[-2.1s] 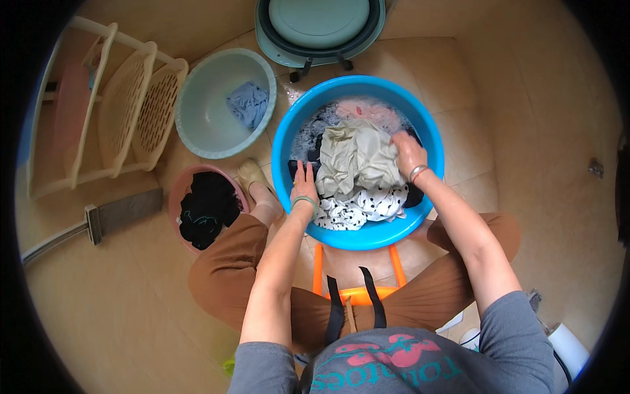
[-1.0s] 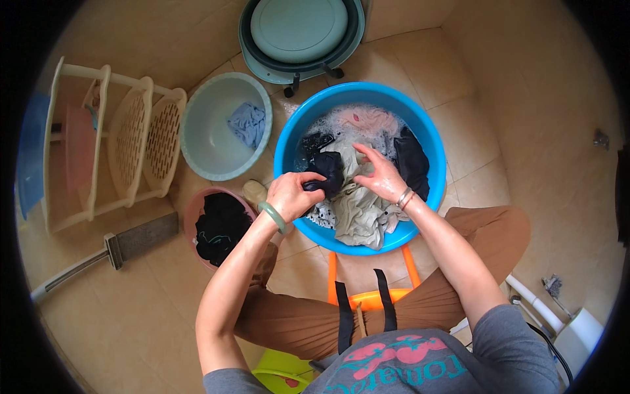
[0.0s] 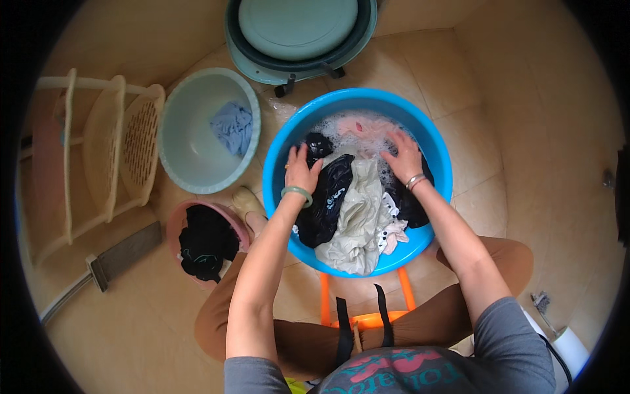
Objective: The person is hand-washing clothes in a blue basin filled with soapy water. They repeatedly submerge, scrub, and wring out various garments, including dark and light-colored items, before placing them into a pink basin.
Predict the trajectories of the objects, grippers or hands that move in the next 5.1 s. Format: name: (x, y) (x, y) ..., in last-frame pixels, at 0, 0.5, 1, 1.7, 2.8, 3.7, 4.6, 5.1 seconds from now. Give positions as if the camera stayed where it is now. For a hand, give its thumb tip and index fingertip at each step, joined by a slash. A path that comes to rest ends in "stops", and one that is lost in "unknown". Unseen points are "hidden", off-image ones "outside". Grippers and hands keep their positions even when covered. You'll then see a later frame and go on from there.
black garment with white trim: (317, 147) (322, 149) (362, 173) (390, 220) (365, 215) (404, 257) (401, 245) (401, 234)
left hand: (321, 163)/(302, 146) (341, 174)/(324, 159) (367, 196)/(355, 188) (372, 262)/(370, 243) (353, 213)/(350, 198) (386, 196)/(388, 200) (350, 170)/(361, 165) (367, 174)/(377, 172)
right hand: (382, 155)/(389, 136) (366, 158)/(379, 162) (383, 174)/(389, 171) (408, 182)/(405, 178) (373, 209)/(377, 203) (404, 201)/(396, 186) (357, 192)/(361, 191) (374, 160)/(376, 169)

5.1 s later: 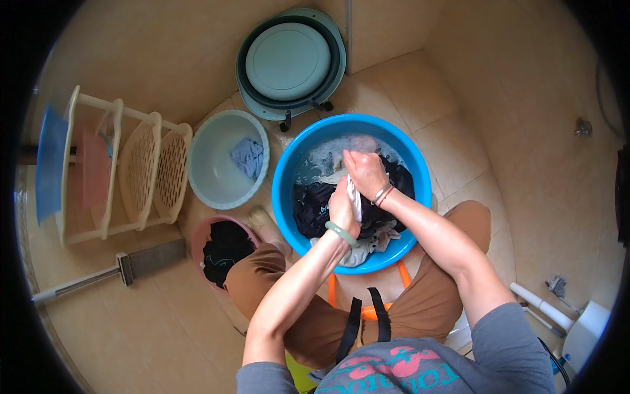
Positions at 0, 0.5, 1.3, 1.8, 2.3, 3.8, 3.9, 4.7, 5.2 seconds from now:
black garment with white trim: (366, 210) (366, 212) (348, 207) (366, 184) (362, 183) (361, 209) (364, 208) (340, 191) (350, 190)
left hand: (343, 175)/(352, 174) (346, 177)/(358, 180) (325, 166)/(335, 159) (343, 187)/(340, 178) (320, 176)/(333, 177) (334, 175)/(342, 184) (335, 176)/(345, 184) (300, 152)/(319, 162) (311, 181)/(322, 180)
right hand: (341, 160)/(346, 167) (346, 160)/(351, 167) (336, 178)/(352, 180) (382, 121)/(373, 135) (320, 209)/(324, 207) (341, 166)/(348, 167) (349, 152)/(358, 155) (343, 177)/(347, 168) (297, 216)/(306, 214)

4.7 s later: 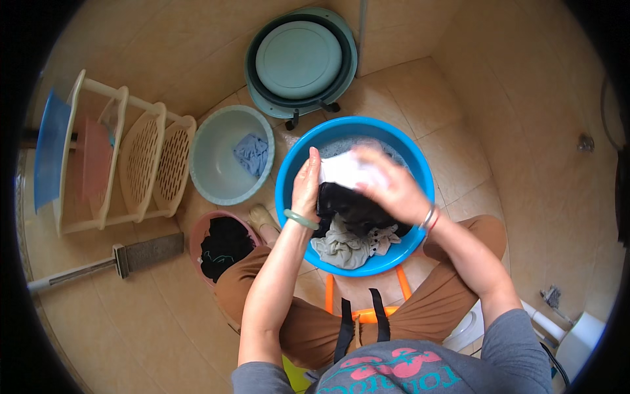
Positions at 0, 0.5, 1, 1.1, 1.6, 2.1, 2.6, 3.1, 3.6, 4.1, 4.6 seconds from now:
black garment with white trim: (352, 192) (362, 192) (366, 193) (381, 188) (367, 212) (358, 206) (360, 206) (362, 196) (373, 194) (359, 207) (341, 193)
left hand: (314, 150)/(332, 162) (322, 180)/(334, 179) (319, 184)/(323, 189) (336, 184)/(343, 185) (347, 178)/(353, 183) (327, 174)/(335, 186) (344, 181)/(342, 193) (306, 157)/(320, 169) (319, 178)/(323, 190) (358, 189)/(357, 187) (285, 151)/(307, 157)
right hand: (359, 178)/(362, 170) (308, 215)/(317, 213) (316, 229)/(314, 222) (332, 192)/(337, 192) (345, 169)/(352, 173) (352, 157)/(360, 164) (352, 190)/(352, 175) (324, 238)/(322, 232) (321, 217)/(325, 213) (348, 174)/(346, 169) (349, 177)/(354, 167)

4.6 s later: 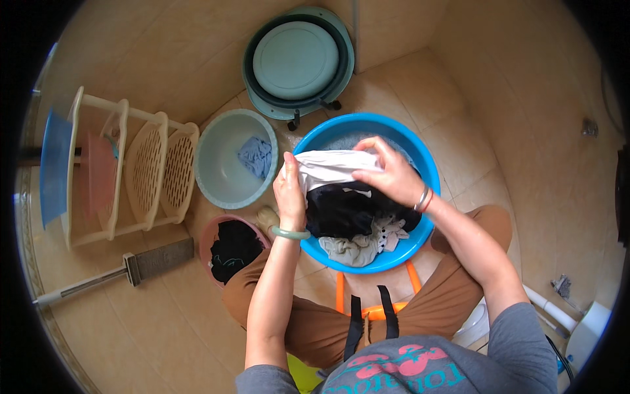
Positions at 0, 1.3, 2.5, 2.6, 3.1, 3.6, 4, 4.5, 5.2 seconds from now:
black garment with white trim: (344, 192) (371, 208) (362, 187) (370, 208) (372, 211) (372, 213) (373, 203) (351, 200) (370, 186)
left hand: (285, 153)/(308, 158) (344, 173)/(364, 175) (312, 163)/(324, 182) (337, 168)/(351, 164) (349, 177)/(358, 174) (351, 179)/(361, 179) (344, 174)/(357, 174) (334, 173)/(340, 171) (318, 174)/(335, 168)
right hand: (350, 176)/(355, 165) (355, 154)/(363, 161) (316, 224)/(321, 221) (339, 162)/(344, 167) (347, 152)/(354, 158) (349, 156)/(356, 164) (356, 151)/(367, 158) (356, 194)/(355, 172) (318, 209)/(326, 205)

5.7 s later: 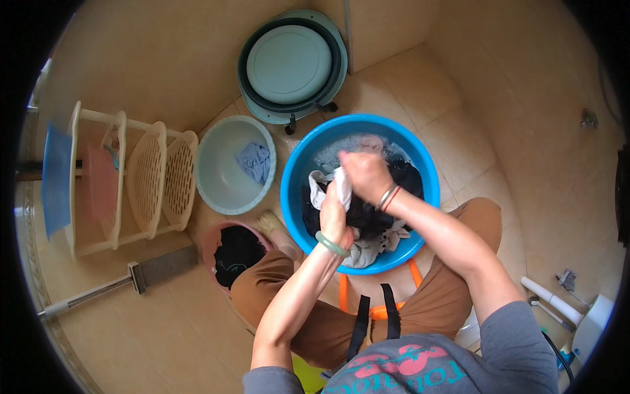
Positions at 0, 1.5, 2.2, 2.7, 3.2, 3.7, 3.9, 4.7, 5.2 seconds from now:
black garment with white trim: (356, 208) (331, 199) (315, 197) (324, 185) (350, 193) (345, 203) (359, 181) (358, 203) (333, 196)
left hand: (337, 174)/(346, 173) (339, 192)/(308, 153) (269, 178)/(283, 156) (309, 195)/(301, 174) (332, 206)/(334, 199) (321, 193)/(331, 184) (391, 231)/(373, 192) (341, 229)/(345, 213) (298, 198)/(275, 191)
right hand: (339, 166)/(346, 167) (339, 203)/(331, 198) (341, 196)/(335, 189) (395, 161)/(400, 135) (356, 198)/(354, 195) (352, 192)/(347, 190) (355, 208)/(346, 198) (379, 212)/(375, 166) (337, 155)/(329, 147)

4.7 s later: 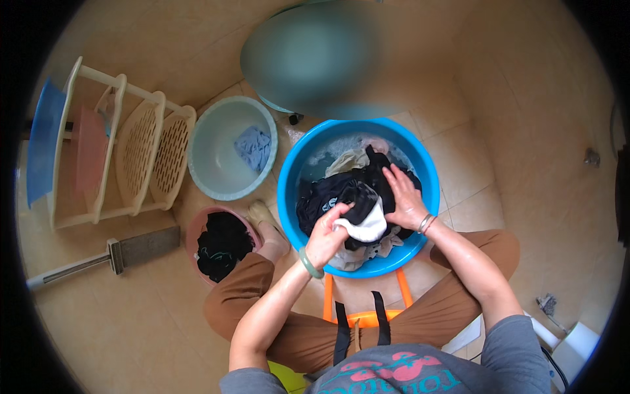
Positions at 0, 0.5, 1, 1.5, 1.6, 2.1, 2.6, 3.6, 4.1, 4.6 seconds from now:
black garment with white trim: (367, 205) (342, 194) (357, 209) (353, 201) (351, 193) (357, 185) (349, 191) (351, 185) (350, 190) (359, 204)
left hand: (348, 228)/(355, 213) (303, 189)/(280, 178) (341, 191)/(324, 177) (323, 169)/(321, 167) (325, 165)/(321, 161) (340, 176)/(347, 171) (318, 172)/(321, 170) (337, 179)/(346, 172) (320, 173)/(326, 171) (329, 167)/(330, 163)
right hand: (383, 217)/(388, 171) (353, 153)/(346, 143) (338, 181)/(340, 170) (334, 167)/(336, 162) (336, 187)/(338, 181) (323, 206)/(331, 203) (341, 152)/(349, 147) (319, 211)/(329, 207) (340, 150)/(346, 150) (341, 169)/(347, 166)

